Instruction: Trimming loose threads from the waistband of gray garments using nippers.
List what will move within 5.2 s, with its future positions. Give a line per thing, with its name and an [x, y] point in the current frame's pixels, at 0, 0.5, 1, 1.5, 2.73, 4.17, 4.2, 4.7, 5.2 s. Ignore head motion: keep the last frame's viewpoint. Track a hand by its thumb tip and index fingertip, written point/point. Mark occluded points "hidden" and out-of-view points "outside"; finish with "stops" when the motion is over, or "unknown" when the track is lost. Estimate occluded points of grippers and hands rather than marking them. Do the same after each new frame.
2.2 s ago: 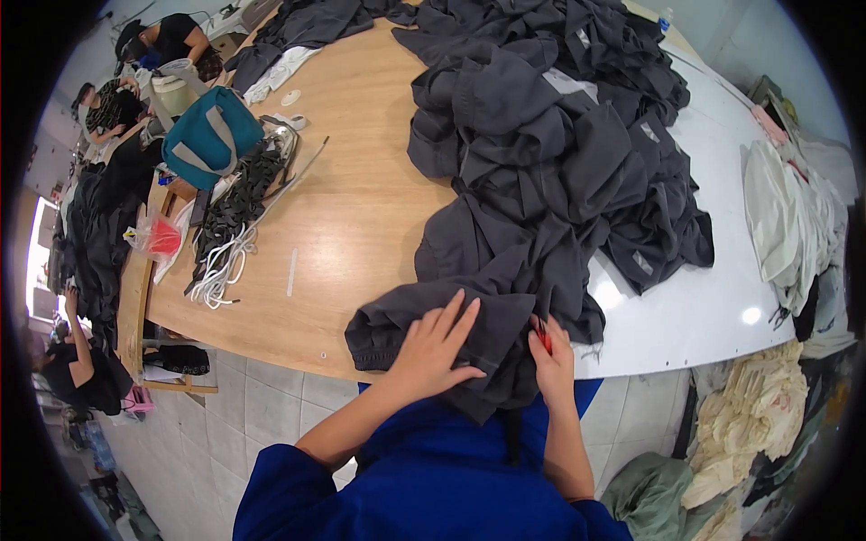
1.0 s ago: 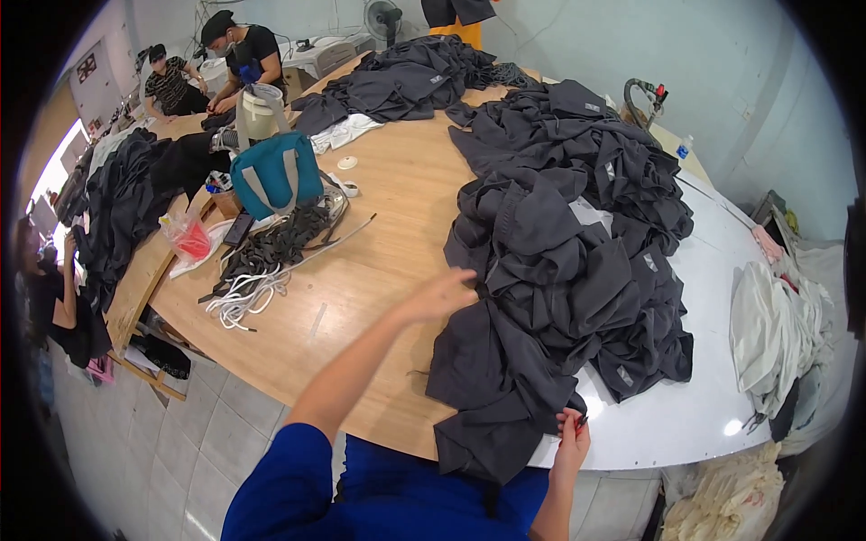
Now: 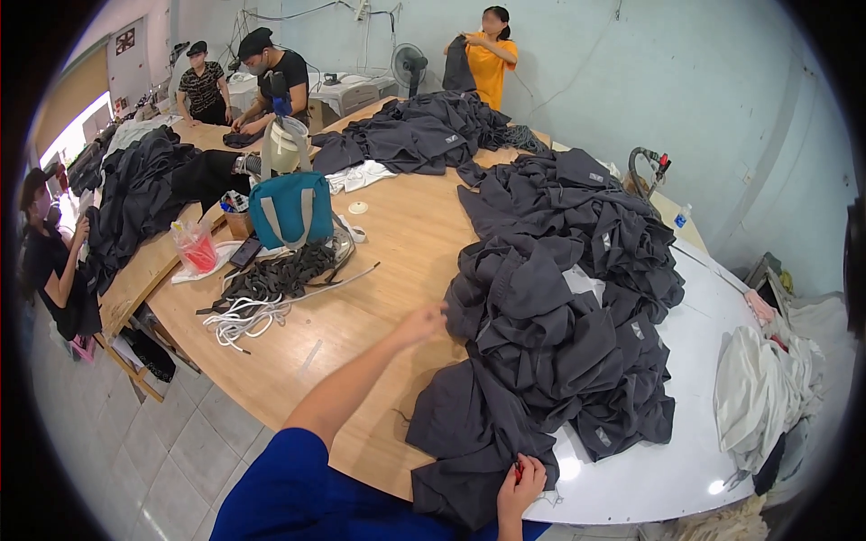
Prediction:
dark gray shorts: [474, 440] [476, 440] [476, 443] [456, 446] [473, 439] [482, 447] stops
red thread nippers: [518, 472] [518, 471] [524, 473] [548, 477] [468, 484] [491, 486] [492, 488] [486, 490] [481, 487]
left hand: [446, 319]/[446, 306] [397, 214]/[382, 195] [470, 397]/[467, 377] [413, 396]/[409, 368] [434, 488]/[442, 470] [446, 466]/[454, 445] [447, 466]/[455, 445] [453, 471]/[457, 449] [453, 470]/[460, 450]
right hand: [515, 469]/[522, 459] [513, 469]/[520, 458] [519, 470]/[522, 464] [544, 470]/[544, 464] [449, 479]/[458, 466] [482, 484]/[492, 458] [481, 485]/[492, 460] [475, 488]/[492, 467] [474, 488]/[490, 466]

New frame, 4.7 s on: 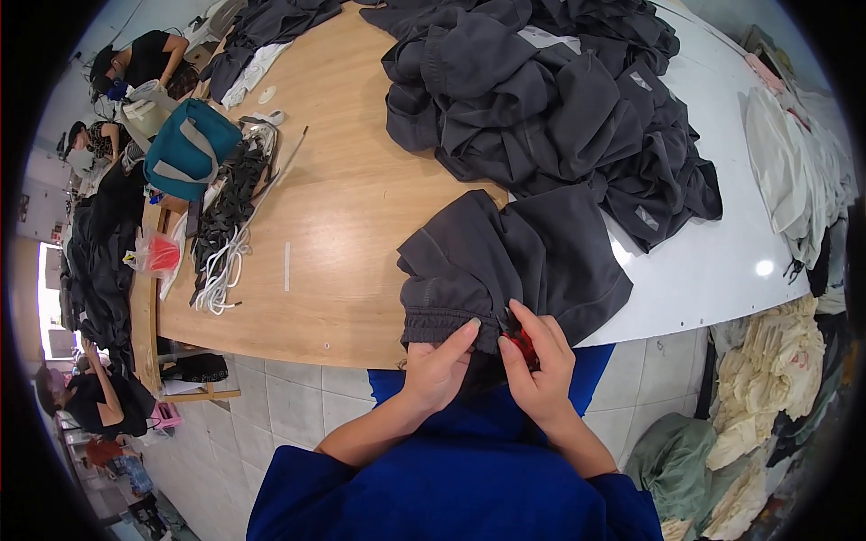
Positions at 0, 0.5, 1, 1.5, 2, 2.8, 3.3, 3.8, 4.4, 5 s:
dark gray shorts: [507, 275] [508, 274] [508, 274] [509, 274] [510, 284] [514, 285] [507, 281] [504, 282] [492, 285] [496, 287]
red thread nippers: [520, 339] [513, 337] [508, 331] [529, 344] [566, 344] [547, 343] [518, 320] [515, 318] [557, 335] [552, 337]
right hand: [506, 340]/[515, 306] [505, 339]/[513, 304] [505, 335]/[510, 307] [500, 335]/[511, 302] [545, 338]/[539, 320] [531, 354]/[537, 323] [519, 327]/[520, 301] [518, 327]/[518, 303] [532, 339]/[549, 304] [528, 347]/[526, 350]

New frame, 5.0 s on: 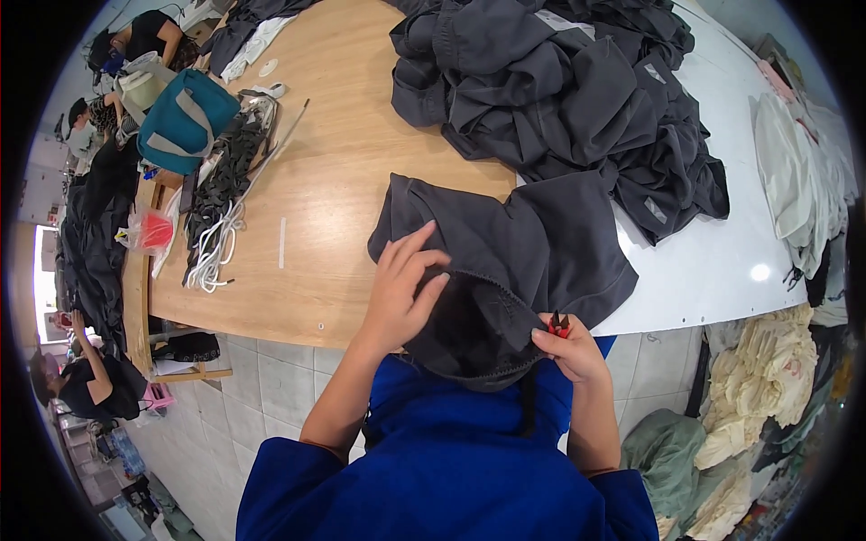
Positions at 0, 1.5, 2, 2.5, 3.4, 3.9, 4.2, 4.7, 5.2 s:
red thread nippers: [559, 326] [537, 334] [555, 334] [593, 331] [562, 331] [662, 309] [683, 312] [489, 351] [543, 345]
left hand: [442, 277]/[444, 258] [467, 278]/[475, 301] [476, 285]/[493, 296] [489, 297]/[491, 317] [496, 291]/[500, 272] [457, 256]/[466, 223] [402, 224]/[419, 209] [402, 335]/[397, 313] [359, 264]/[390, 243]
right hand: [534, 335]/[531, 338] [527, 338]/[537, 318] [532, 339]/[548, 317] [561, 316]/[559, 315] [518, 331]/[519, 325] [645, 297]/[638, 305] [673, 300]/[666, 296] [490, 351]/[480, 335] [533, 343]/[529, 330]

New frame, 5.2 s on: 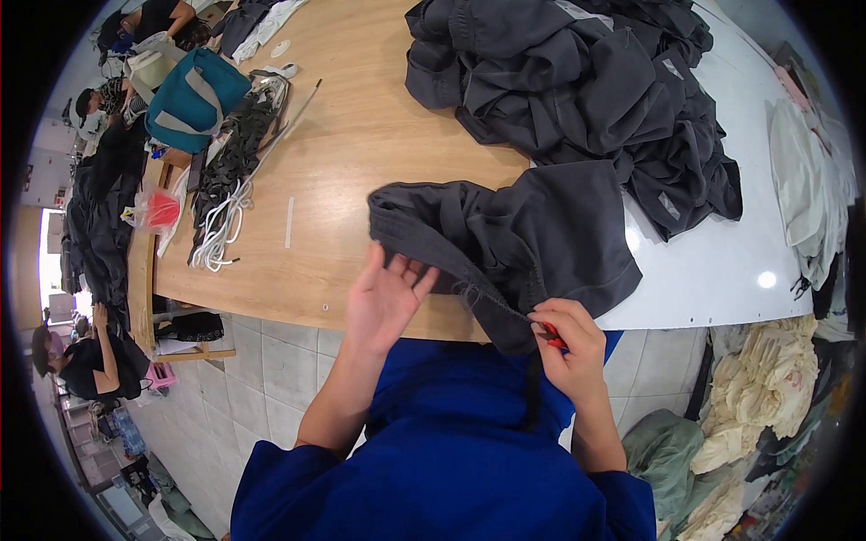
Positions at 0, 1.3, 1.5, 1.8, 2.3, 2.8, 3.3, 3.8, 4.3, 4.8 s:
red thread nippers: [549, 334] [550, 320] [552, 320] [549, 314] [545, 306] [550, 309] [535, 337] [548, 313] stops
left hand: [365, 244]/[398, 224] [481, 292]/[483, 265] [482, 294]/[483, 268] [485, 295]/[488, 270] [488, 299]/[491, 274] [495, 305]/[493, 279] [490, 298]/[489, 276] [496, 309]/[497, 286] stops
right hand: [539, 332]/[536, 319] [535, 322]/[550, 296] [540, 321]/[553, 300] [543, 317]/[552, 297] [546, 316]/[554, 302] [553, 315]/[561, 299] [531, 351]/[538, 332] [548, 322]/[556, 303] stops

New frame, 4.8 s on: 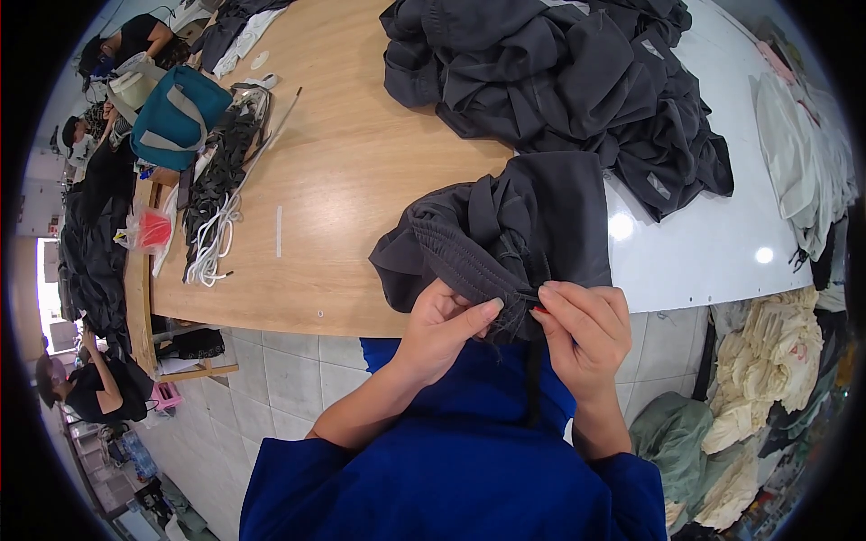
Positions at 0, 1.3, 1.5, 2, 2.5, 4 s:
red thread nippers: [537, 304] [522, 344] [529, 335] [542, 306] stops
left hand: [493, 306]/[493, 280] [468, 288]/[478, 270] [469, 289]/[482, 271] [475, 296]/[484, 276] [488, 312]/[487, 280] [475, 296]/[492, 281]
right hand: [543, 310]/[546, 294] [504, 354]/[511, 300] [507, 353]/[518, 304] [540, 311]/[551, 274] [538, 311]/[546, 278] [535, 317]/[542, 282]

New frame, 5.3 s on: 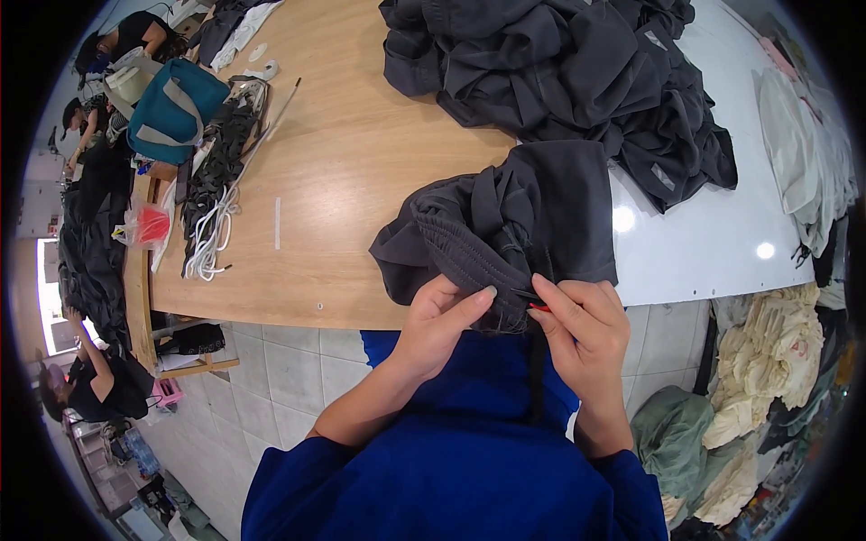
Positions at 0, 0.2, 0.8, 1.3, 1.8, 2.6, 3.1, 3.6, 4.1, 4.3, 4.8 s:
red thread nippers: [536, 303] [543, 309] [538, 311] [522, 323] [496, 377] [549, 315] [548, 313] [553, 314] [549, 315] [550, 312] [561, 309]
left hand: [484, 292]/[498, 272] [481, 293]/[493, 274] [489, 300]/[497, 274] [485, 290]/[497, 269] [479, 278]/[487, 252] [515, 334]/[510, 263] [512, 331]/[512, 263] [507, 311]/[513, 276] [512, 317]/[518, 274] [515, 322]/[518, 271] [512, 339]/[515, 262]
right hand: [538, 315]/[543, 278] [540, 316]/[546, 282] [539, 318]/[543, 283] [529, 329]/[529, 297] [506, 383]/[494, 360] [539, 315]/[549, 291] [542, 317]/[549, 296] [544, 321]/[555, 295] [539, 319]/[548, 293] [538, 314]/[548, 287] [542, 312]/[554, 289]

